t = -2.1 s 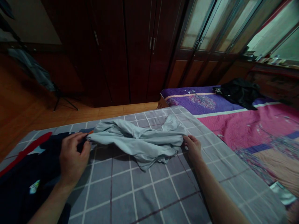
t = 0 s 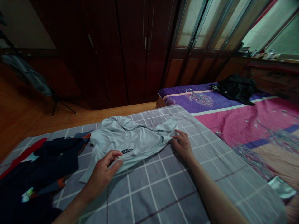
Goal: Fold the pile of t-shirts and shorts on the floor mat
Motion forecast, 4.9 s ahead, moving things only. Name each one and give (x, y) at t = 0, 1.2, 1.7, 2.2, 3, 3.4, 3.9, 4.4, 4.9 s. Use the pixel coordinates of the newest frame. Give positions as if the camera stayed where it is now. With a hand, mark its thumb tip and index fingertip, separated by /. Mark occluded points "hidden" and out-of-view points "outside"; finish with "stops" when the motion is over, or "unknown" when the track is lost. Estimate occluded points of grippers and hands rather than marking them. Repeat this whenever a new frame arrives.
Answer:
light gray t-shirt: (131, 142) (137, 141) (137, 145) (122, 111) (135, 172) (133, 167) (131, 156) stops
left hand: (122, 161)/(122, 157) (49, 164)/(56, 151) (28, 87)/(39, 97) unknown
right hand: (173, 139)/(171, 138) (208, 130)/(206, 130) unknown

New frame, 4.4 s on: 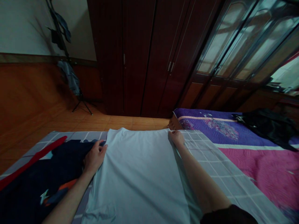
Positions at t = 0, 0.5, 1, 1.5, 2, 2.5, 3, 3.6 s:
light gray t-shirt: (140, 179) (142, 182) (137, 183) (140, 180) (136, 189) (147, 208) (149, 212) (155, 220)
left hand: (106, 145)/(104, 142) (106, 147)/(108, 142) (104, 147)/(105, 141) (102, 149)/(102, 137) (101, 147)/(103, 140) (116, 152)/(115, 146) (126, 162)/(126, 152) outside
right hand: (171, 134)/(174, 133) (173, 133)/(176, 132) (127, 148)/(126, 140) (107, 138)/(110, 134) (148, 143)/(150, 135) (197, 187)/(196, 172) outside outside

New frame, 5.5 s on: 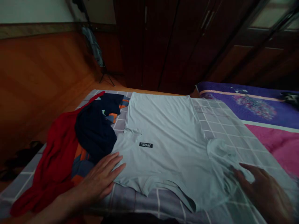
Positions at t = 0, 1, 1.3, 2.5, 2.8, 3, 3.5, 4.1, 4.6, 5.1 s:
light gray t-shirt: (164, 144) (167, 136) (168, 134) (170, 136) (170, 136) (170, 136) (171, 135) (171, 137) (166, 140) (155, 144)

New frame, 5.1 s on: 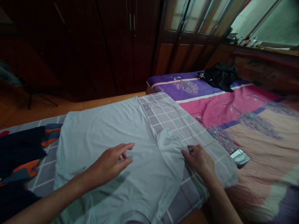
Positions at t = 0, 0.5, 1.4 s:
light gray t-shirt: (119, 159) (120, 158) (111, 158)
left hand: (130, 157)/(136, 144) (164, 133)/(167, 130) (144, 144)/(146, 136)
right hand: (184, 149)/(188, 147) (190, 149)/(191, 149) (178, 180)/(170, 171)

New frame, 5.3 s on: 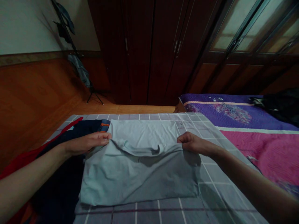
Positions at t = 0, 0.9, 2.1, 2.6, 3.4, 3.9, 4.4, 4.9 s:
light gray t-shirt: (143, 165) (142, 150) (144, 148) (143, 148) (142, 151) (149, 161) (146, 161) (146, 163)
left hand: (111, 140)/(109, 143) (120, 122)/(121, 123) (117, 125)/(118, 119) (100, 172)/(98, 168) (97, 168)/(94, 169) (102, 189)/(103, 183) (107, 146)/(103, 145) (110, 134)/(108, 136)
right hand: (183, 148)/(184, 150) (165, 122)/(166, 125) (164, 121)/(165, 121) (188, 165)/(190, 165) (196, 174)/(203, 181) (200, 185)/(211, 196) (159, 173)/(160, 173) (102, 198)/(96, 191)

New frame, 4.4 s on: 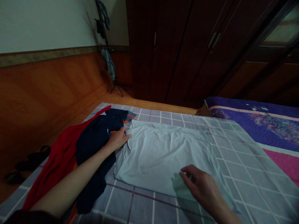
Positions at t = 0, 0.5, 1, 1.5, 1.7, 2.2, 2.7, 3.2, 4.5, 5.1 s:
left hand: (131, 135)/(128, 134) (135, 125)/(133, 127) (133, 125)/(132, 126) (145, 139)/(147, 136) (151, 151)/(152, 145) (146, 169)/(150, 150) (165, 185)/(175, 167) stops
right hand: (182, 173)/(181, 174) (126, 179)/(121, 172) (117, 187)/(117, 183) (156, 142)/(151, 137) (157, 136)/(152, 131) (171, 134)/(168, 127) (195, 138)/(193, 133) (203, 138)/(202, 133) (164, 139)/(163, 129) (208, 190)/(208, 174)

